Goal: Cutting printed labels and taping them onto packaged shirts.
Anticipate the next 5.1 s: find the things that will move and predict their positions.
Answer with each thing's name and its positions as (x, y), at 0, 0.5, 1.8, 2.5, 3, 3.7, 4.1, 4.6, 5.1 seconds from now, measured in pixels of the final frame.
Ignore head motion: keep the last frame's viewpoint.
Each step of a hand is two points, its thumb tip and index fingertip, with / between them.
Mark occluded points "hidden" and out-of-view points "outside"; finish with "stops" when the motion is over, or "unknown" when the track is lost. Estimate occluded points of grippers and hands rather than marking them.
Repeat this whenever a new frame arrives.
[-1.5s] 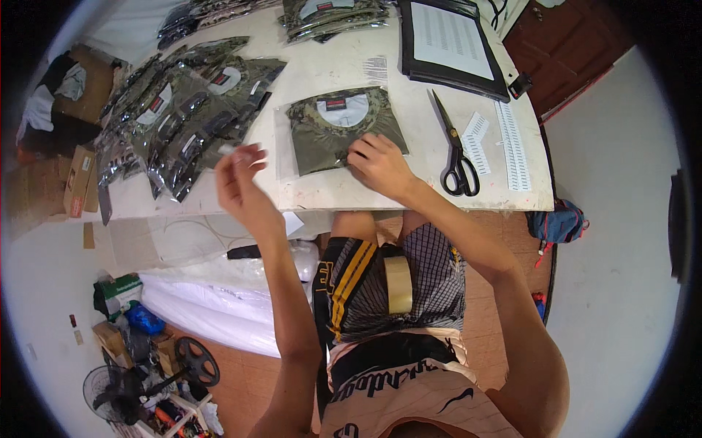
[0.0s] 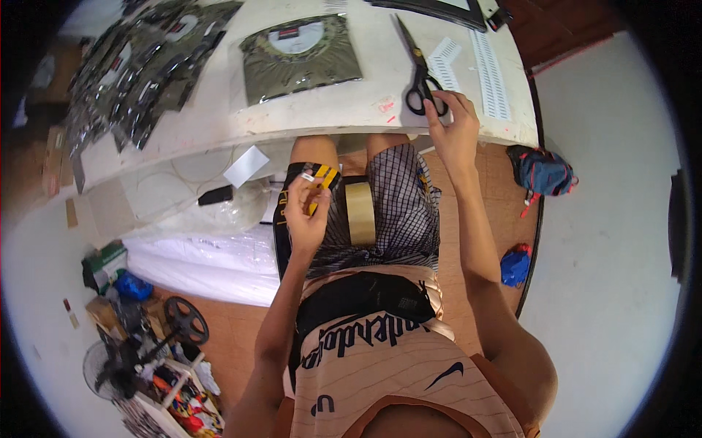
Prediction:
olive shirt in clear plastic bag: (299, 58) (299, 58) (299, 58) (299, 58) (299, 58) (299, 58) (299, 58) (292, 54) (284, 19)
small white printed label: (310, 178) (249, 167) (269, 168) (275, 168) (297, 158) (271, 160) (259, 171) (235, 183) (222, 184)
piece of clear tape: hidden hidden (309, 171) (325, 170) (345, 175) (337, 173) (312, 176) (272, 185) (258, 182)
left hand: (324, 190)/(308, 172) (284, 160)/(252, 162) (302, 185)/(272, 168) (317, 185)/(282, 162) (330, 183)/(304, 153) (313, 177)/(279, 156) (298, 181)/(263, 164) (272, 186)/(238, 176) (257, 182)/(225, 178)
right hand: (430, 105)/(437, 95) (434, 123)/(441, 114) (344, 171)/(346, 157) (337, 182)/(335, 174) (360, 180)/(358, 171) (350, 171)/(349, 165) (341, 158)/(341, 146) (305, 88)/(286, 72) (298, 5)/(296, 0)

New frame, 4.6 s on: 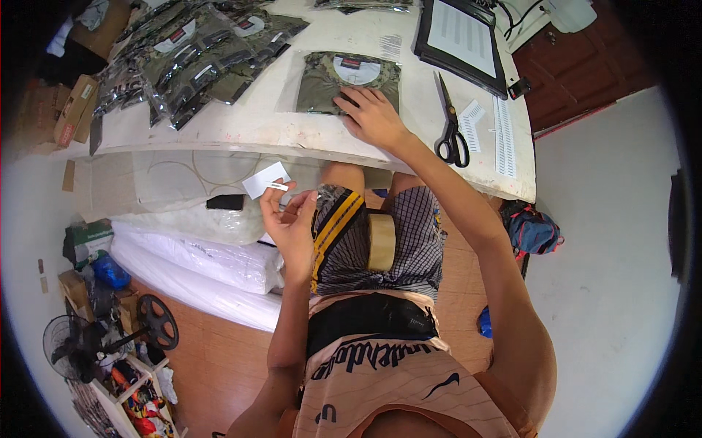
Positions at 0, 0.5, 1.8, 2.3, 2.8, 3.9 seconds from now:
olive shirt in clear plastic bag: (348, 84) (354, 51) (353, 90) (366, 93) (357, 94) (339, 88)
small white printed label: (279, 186) (264, 184) (229, 171) (330, 48) (351, 53) (351, 57)
piece of clear tape: (314, 196) (300, 191) (266, 171) hidden hidden hidden
left hand: (313, 197)/(283, 181) (299, 190)/(268, 179) (260, 171)/(230, 163) (350, 64)/(334, 51) (369, 62)/(354, 56) (360, 65)/(352, 63)
right hand: (352, 118)/(340, 99) (374, 43)/(371, 39) (390, 97)/(389, 98) (404, 98)/(408, 94) (404, 102)/(406, 96) (374, 90)/(382, 69)

